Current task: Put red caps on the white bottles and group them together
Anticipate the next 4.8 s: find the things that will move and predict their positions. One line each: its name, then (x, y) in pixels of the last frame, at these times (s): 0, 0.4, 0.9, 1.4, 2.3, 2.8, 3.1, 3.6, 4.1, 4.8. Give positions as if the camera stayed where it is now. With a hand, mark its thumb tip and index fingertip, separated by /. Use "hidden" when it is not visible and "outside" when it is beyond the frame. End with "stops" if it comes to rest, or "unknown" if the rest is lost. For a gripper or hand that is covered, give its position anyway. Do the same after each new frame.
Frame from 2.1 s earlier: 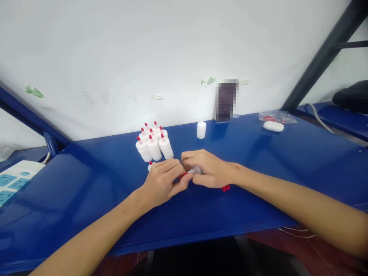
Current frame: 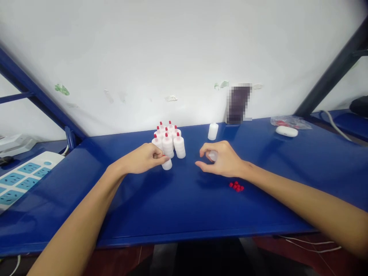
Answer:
white plastic bottle: (212, 156) (205, 174) hidden hidden hidden hidden (204, 168) (163, 151) hidden hidden
left hand: (168, 159)/(150, 160) (201, 172)/(188, 177) (207, 175)/(196, 179) (168, 150)/(157, 158) (207, 174)/(199, 170) (207, 175)/(204, 173) (196, 168)/(193, 169) (168, 145)/(157, 155) (209, 187)/(198, 194) (235, 199)/(220, 181)
right hand: (197, 163)/(202, 159) (198, 171)/(210, 181) (199, 176)/(208, 179) (197, 155)/(198, 162) (197, 169)/(205, 176) (203, 173)/(196, 177) (199, 170)/(195, 168) (207, 154)/(199, 146) (218, 111)/(216, 114) (210, 125)/(210, 130)

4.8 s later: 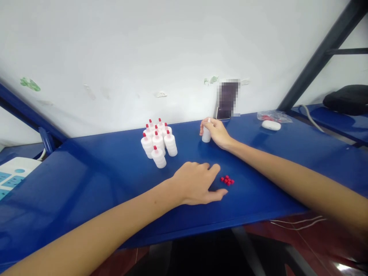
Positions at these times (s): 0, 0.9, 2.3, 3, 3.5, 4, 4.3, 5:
white plastic bottle: (206, 133) (203, 144) (193, 167) (196, 156) (196, 158) (196, 157) (196, 163) hidden
white bottle with red cap: (159, 158) (159, 158) (159, 158) (159, 158) (152, 153) stops
bunch of small red caps: (227, 181) hidden (184, 173) hidden hidden hidden hidden hidden
left hand: (226, 192)/(212, 177) (211, 181)/(196, 186) (189, 174)/(176, 183) (157, 150)/(140, 156) (152, 142)/(126, 149) (183, 170)/(163, 174) (192, 168)/(183, 178) (196, 174)/(184, 178)
right hand: (201, 121)/(201, 126) (194, 149)/(197, 152) (183, 174)/(198, 174) (183, 157)/(193, 165) (182, 161)/(191, 166) (182, 161)/(192, 166) (186, 153)/(198, 166) (187, 174)/(203, 176)

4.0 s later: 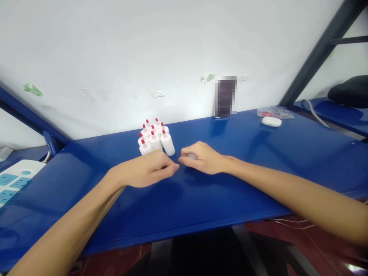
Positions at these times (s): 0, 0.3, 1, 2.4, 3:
white plastic bottle: (191, 156) (191, 162) hidden hidden (178, 160)
left hand: (178, 169)/(157, 174) (188, 167)/(180, 178) (192, 173)/(181, 177) (193, 179)/(179, 179) (177, 148)/(162, 166)
right hand: (178, 160)/(189, 165) (181, 152)/(194, 165) (183, 173)/(199, 175) (183, 177)/(198, 176) (184, 149)/(185, 154)

